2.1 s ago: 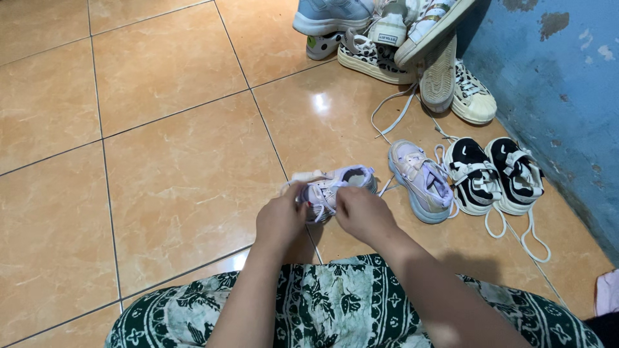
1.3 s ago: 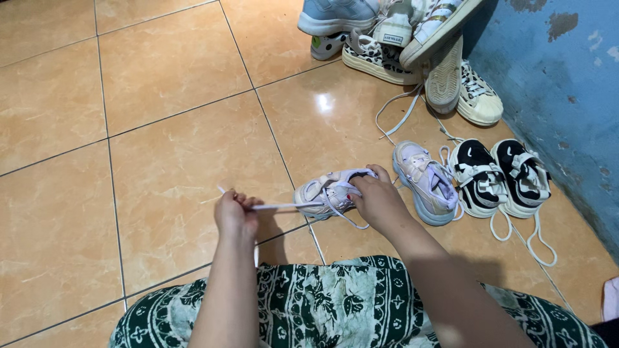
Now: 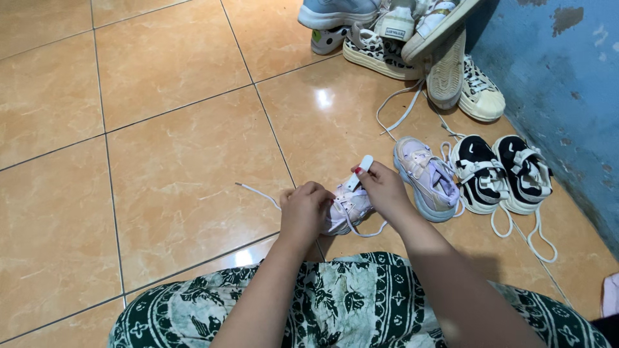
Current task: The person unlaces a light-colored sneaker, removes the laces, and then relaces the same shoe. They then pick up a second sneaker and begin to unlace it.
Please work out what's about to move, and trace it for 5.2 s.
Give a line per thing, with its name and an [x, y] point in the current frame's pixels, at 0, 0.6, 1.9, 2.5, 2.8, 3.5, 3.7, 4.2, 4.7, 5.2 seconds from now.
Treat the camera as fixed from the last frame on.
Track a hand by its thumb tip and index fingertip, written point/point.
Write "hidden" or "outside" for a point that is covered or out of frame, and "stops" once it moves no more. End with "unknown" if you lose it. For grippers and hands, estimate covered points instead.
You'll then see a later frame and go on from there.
lilac child's sneaker: [348, 206] [348, 208] [343, 198] [348, 202] [353, 199] [348, 201] [349, 200] [347, 184] [350, 194] [343, 203]
pale lilac shoelace: [334, 209] [331, 215] [301, 185] [302, 206] [264, 188] [261, 188] [266, 187] [309, 181] [294, 184] [291, 176]
left hand: [329, 204]/[331, 200] [326, 211]/[320, 208] [287, 172]/[289, 159] [294, 184]/[289, 175] [320, 209]/[328, 193] [340, 222]/[341, 217] [336, 219]/[335, 217] [302, 187]/[315, 191] [312, 196]/[291, 187] [319, 196]/[315, 194]
right hand: [359, 172]/[354, 173] [354, 176]/[353, 173] [358, 183]/[353, 178] [376, 163]/[364, 169] [373, 164]/[362, 166] [360, 193]/[350, 179] [361, 192]/[351, 181] [362, 184]/[363, 171] [376, 179]/[376, 165] [354, 207]/[359, 207]

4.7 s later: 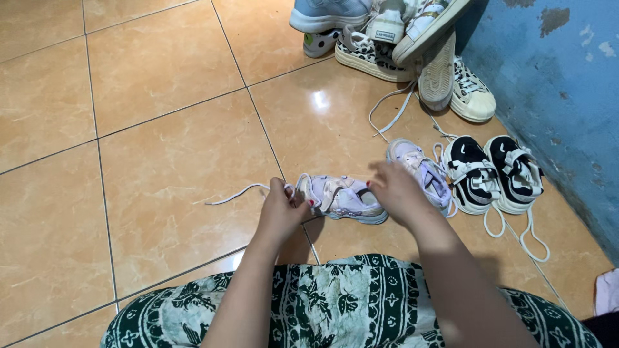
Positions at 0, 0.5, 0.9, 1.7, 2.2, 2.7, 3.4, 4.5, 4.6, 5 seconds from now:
lilac child's sneaker: [346, 198] [339, 207] [344, 195] [359, 191] [357, 188] [368, 192] stops
pale lilac shoelace: [290, 189] [288, 181] [301, 168] [236, 188] [230, 189] [313, 187] [310, 191] [310, 188] [310, 188] [325, 234]
left hand: [309, 201]/[288, 192] [315, 200]/[311, 199] [315, 187]/[316, 193] [130, 188]/[145, 194] [205, 167]/[216, 171] [271, 166]/[277, 159] [200, 164]/[206, 154] [207, 180]/[205, 172] [210, 179]/[207, 171] [285, 186]/[287, 178]
right hand: [372, 184]/[372, 170] [351, 212]/[356, 211] [362, 197]/[359, 195] [374, 192]/[377, 195] [361, 200]/[371, 166] [340, 212]/[332, 216] [405, 199]/[387, 190] [420, 178]/[413, 171] [418, 178]/[415, 172] [378, 196]/[372, 186]

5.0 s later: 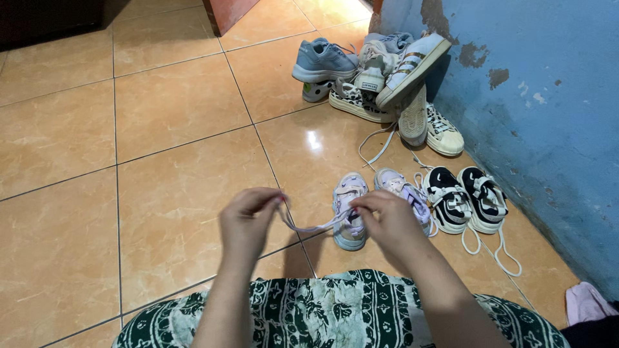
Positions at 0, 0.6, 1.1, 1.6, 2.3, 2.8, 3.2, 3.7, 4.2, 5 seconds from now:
lilac child's sneaker: [350, 210] [350, 210] [347, 201] [345, 202] [356, 203] [361, 204] [369, 201] [373, 199] [379, 191] [377, 195]
pale lilac shoelace: [311, 228] [343, 226] [386, 162] [371, 187] [404, 214] [404, 214] [404, 214] [404, 214] [404, 214] hidden
left hand: [277, 201]/[279, 194] [342, 225]/[325, 201] [357, 244]/[353, 213] [342, 242]/[343, 224] [362, 236]/[343, 205] [367, 222]/[344, 201] [374, 217]/[352, 196] [377, 218]/[356, 196] [383, 208]/[363, 187] [375, 175]/[360, 156]
right hand: [359, 211]/[353, 203] [356, 223]/[347, 213] [393, 151]/[393, 144] [378, 223]/[380, 223] [421, 195]/[422, 193] [434, 203]/[433, 189] [436, 206]/[431, 191] [440, 197]/[437, 191] [442, 200]/[443, 190] [384, 118]/[393, 120]

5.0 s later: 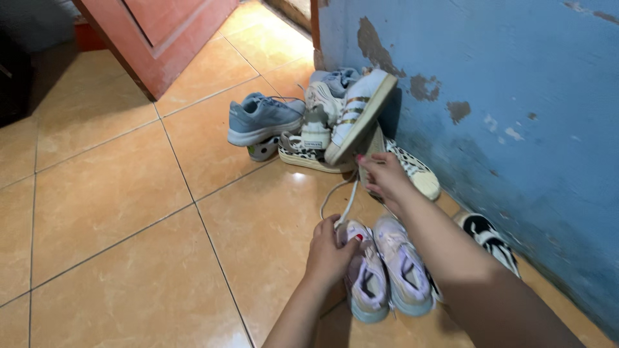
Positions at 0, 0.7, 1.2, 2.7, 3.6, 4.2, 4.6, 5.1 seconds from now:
lilac child's sneaker: [365, 272] [363, 287] stops
white sneaker with gold stripes: [360, 114] [376, 113] [344, 208] [252, 341] outside outside outside outside
flat white shoelace: hidden [371, 109] [353, 197] [276, 308] [279, 344] [270, 344] [278, 344] [273, 338]
left hand: [358, 241]/[337, 216] [320, 227]/[302, 209] [279, 256]/[257, 234] [231, 325]/[210, 305] outside/[238, 341] outside/[254, 341] outside/[264, 329] outside/[245, 322]
right hand: [360, 161]/[371, 157] [382, 136]/[373, 136] [397, 215]/[370, 216] [306, 313]/[309, 294] [296, 326]/[293, 322] outside/[280, 341] outside/[275, 347] outside

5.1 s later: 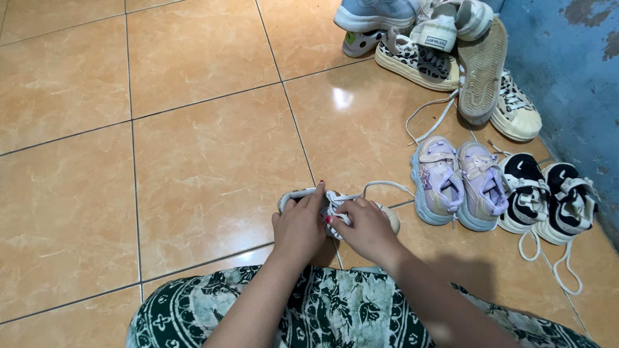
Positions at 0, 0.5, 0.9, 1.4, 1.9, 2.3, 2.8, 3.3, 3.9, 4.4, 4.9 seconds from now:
white sneaker with gold stripes: [337, 213] [336, 214] [335, 212] [337, 213] [337, 212] [338, 217] [335, 223] [332, 235] [338, 223] [336, 222] [342, 230]
flat white shoelace: [339, 206] [340, 212] [340, 201] [337, 233] [335, 211] [334, 230] [336, 247] [335, 245] [346, 223] [346, 222] [341, 236]
left hand: [317, 220]/[320, 184] [317, 221]/[314, 188] [318, 222]/[313, 188] [317, 222]/[313, 190] [318, 219]/[324, 190] [317, 216]/[323, 191] [325, 213]/[320, 208] [325, 209]/[310, 215] [313, 204]/[298, 194] [319, 226]/[320, 214] [330, 236]/[335, 222]
right hand: [333, 223]/[341, 221] [349, 245]/[353, 253] [337, 225]/[343, 228] [342, 249]/[347, 252] [331, 229]/[340, 231] [335, 288]/[346, 285] [330, 231]/[343, 237] [337, 234]/[347, 234] [371, 193]/[373, 195] [361, 209]/[354, 203] [350, 222]/[343, 217]

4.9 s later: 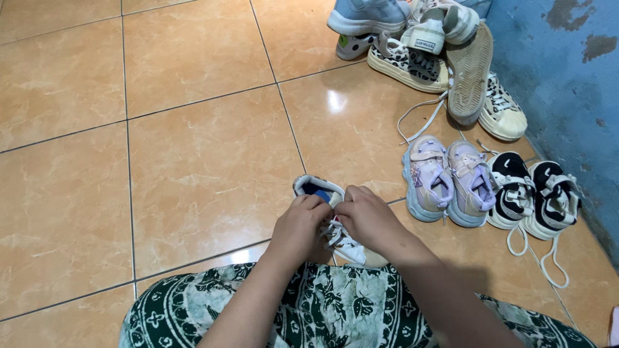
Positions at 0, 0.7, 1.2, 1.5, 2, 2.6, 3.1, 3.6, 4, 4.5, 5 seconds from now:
white sneaker with gold stripes: [335, 225] [338, 221] [338, 214] [336, 218] [338, 220] [340, 221] [332, 221] [328, 206] [328, 209] [332, 211] [331, 212]
flat white shoelace: [335, 232] [338, 226] [340, 217] [352, 201] [338, 227] [360, 208] [332, 223] [333, 207] [337, 209] [338, 214] [337, 217]
left hand: [323, 231]/[328, 218] [319, 219]/[326, 212] [321, 216]/[326, 203] [319, 219]/[325, 207] [320, 221]/[327, 208] [317, 218]/[325, 209] [319, 224]/[327, 211] [319, 213]/[319, 209] [325, 215]/[326, 211] [326, 223]/[331, 218] [325, 222]/[330, 216]
right hand: [342, 218]/[336, 213] [346, 208]/[333, 198] [343, 203]/[339, 202] [386, 175]/[382, 166] [341, 214]/[335, 210] [410, 173]/[407, 163] [334, 230]/[341, 230] [329, 229]/[337, 231] [348, 205]/[335, 196] [348, 209]/[346, 204] [349, 219]/[335, 209]

